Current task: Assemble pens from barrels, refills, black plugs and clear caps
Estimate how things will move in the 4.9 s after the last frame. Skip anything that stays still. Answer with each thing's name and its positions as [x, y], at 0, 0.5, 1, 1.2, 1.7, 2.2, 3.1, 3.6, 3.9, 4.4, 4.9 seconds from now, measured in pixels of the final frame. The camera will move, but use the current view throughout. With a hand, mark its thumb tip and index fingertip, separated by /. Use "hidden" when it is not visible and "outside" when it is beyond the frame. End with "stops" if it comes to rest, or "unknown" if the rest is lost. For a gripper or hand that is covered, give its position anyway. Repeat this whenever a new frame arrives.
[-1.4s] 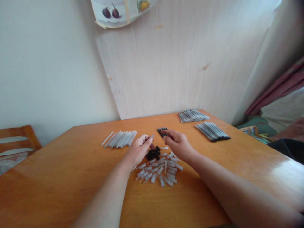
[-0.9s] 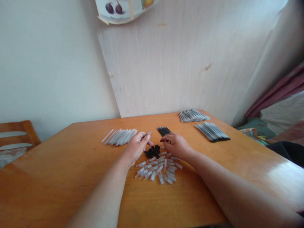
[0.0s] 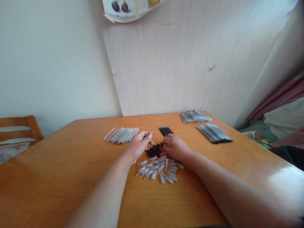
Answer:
translucent pen barrel with refill: [150, 134] [150, 134] [151, 135] [152, 135] [154, 136] [155, 138] [156, 140] [156, 141] [156, 142] stops
small black plug: hidden [162, 144] [162, 142] [163, 138] [163, 134] [162, 135] [161, 137] [160, 139] [161, 139] stops
left hand: [153, 136]/[152, 138] [153, 136]/[152, 139] [154, 136]/[153, 139] [155, 137]/[154, 139] [157, 138]/[157, 141] [158, 140]/[158, 143] [159, 141]/[158, 145] [159, 142]/[158, 148] [159, 143]/[158, 148] [160, 145]/[159, 148] [159, 143]/[159, 146]
right hand: [165, 147]/[161, 146] [164, 145]/[163, 145] [164, 144]/[163, 144] [164, 141]/[163, 139] [166, 135]/[166, 135] [165, 136]/[166, 136] [163, 137]/[164, 137] [162, 139]/[163, 139] [162, 140]/[162, 140] [162, 138]/[166, 146] [164, 135]/[164, 142]

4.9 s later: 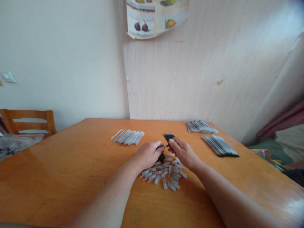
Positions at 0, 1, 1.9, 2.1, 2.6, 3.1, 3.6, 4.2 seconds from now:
small black plug: [169, 145] [168, 145] [167, 146] [168, 145] [170, 144] [171, 141] stops
right hand: [170, 141]/[169, 148] [168, 144]/[170, 151] [168, 143]/[171, 153] [170, 143]/[172, 151] [171, 141]/[172, 150] [172, 139]/[172, 147] [173, 138]/[174, 146] [175, 137]/[174, 146]

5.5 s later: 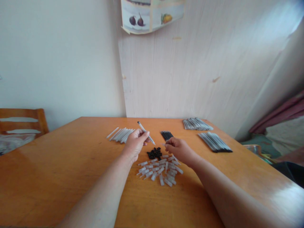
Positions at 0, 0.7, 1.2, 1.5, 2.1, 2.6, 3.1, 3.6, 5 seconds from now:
translucent pen barrel with refill: [147, 134] [147, 133] [150, 135] [150, 135] [151, 135] [151, 135] [151, 135] [151, 135] [160, 139]
left hand: [150, 133]/[148, 135] [151, 133]/[149, 135] [154, 134]/[151, 136] [154, 134]/[152, 136] [155, 134]/[153, 137] [156, 134]/[154, 137] [156, 134]/[154, 136] [156, 134]/[154, 137] [155, 140]/[158, 139]
right hand: [166, 146]/[167, 149] [161, 147]/[163, 150] [161, 145]/[163, 148] [161, 145]/[162, 147] [163, 143]/[163, 147] [163, 144]/[163, 148] [164, 144]/[164, 149] [163, 144]/[164, 149] [167, 139]/[168, 143]

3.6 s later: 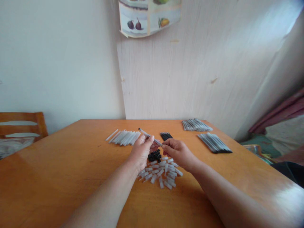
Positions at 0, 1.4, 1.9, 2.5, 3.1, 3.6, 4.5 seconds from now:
translucent pen barrel with refill: [150, 137] [160, 141] [160, 144] [167, 131] [213, 134] [214, 138] [214, 139]
clear pen cap: [162, 146] hidden hidden [158, 125] [201, 127] hidden hidden
left hand: [155, 136]/[153, 139] [154, 142]/[157, 141] [153, 143]/[156, 138] [144, 138]/[145, 129] [144, 136]/[144, 128] [144, 136]/[143, 129] [145, 136]/[144, 131]
right hand: [162, 146]/[163, 151] [166, 141]/[167, 145] [165, 145]/[167, 149] [177, 136]/[177, 140] [219, 135]/[218, 137] [223, 143]/[223, 146] [222, 146]/[222, 148]

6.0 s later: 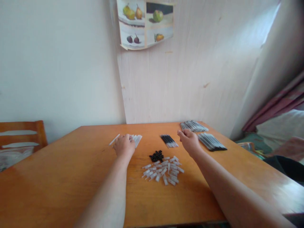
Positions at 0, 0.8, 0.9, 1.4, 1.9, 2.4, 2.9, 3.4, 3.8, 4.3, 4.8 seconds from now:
translucent pen barrel: [139, 140] [141, 141] [142, 141] [147, 139] [156, 140] [144, 140] [139, 134] [141, 134] [141, 135] [142, 136] [143, 137]
left hand: [132, 140]/[131, 139] [137, 146]/[137, 147] [137, 147]/[137, 148] [143, 142]/[143, 141] [156, 140]/[156, 138] [144, 131]/[144, 135] [142, 131]/[143, 134] [143, 132]/[144, 135] [144, 133]/[145, 136] [145, 133]/[146, 137] [147, 141]/[148, 138]
right hand: [180, 132]/[180, 139] [179, 138]/[180, 144] [178, 138]/[180, 144] [176, 140]/[176, 138] [168, 146]/[164, 146] [179, 140]/[177, 141] [178, 145]/[179, 146] [179, 145]/[180, 147] [179, 145]/[180, 147] [180, 145]/[180, 146] [179, 138]/[179, 141]

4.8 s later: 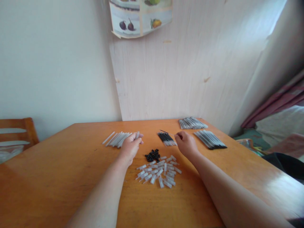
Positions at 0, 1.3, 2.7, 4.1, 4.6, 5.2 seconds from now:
translucent pen barrel: [138, 136] [141, 142] [154, 147] [149, 141] [149, 141] [153, 145]
black ink refill: [168, 133] [160, 138] [160, 144] hidden hidden hidden
small black plug: hidden hidden hidden hidden [159, 153] [162, 143]
left hand: [142, 140]/[143, 136] [142, 144]/[147, 143] [156, 148]/[157, 148] [151, 144]/[151, 143] [150, 144]/[150, 143] [154, 146]/[154, 146]
right hand: [176, 136]/[176, 139] [174, 135]/[177, 141] [164, 143]/[165, 146] [162, 155]/[161, 155] [161, 155]/[161, 156] [164, 145]/[164, 144]

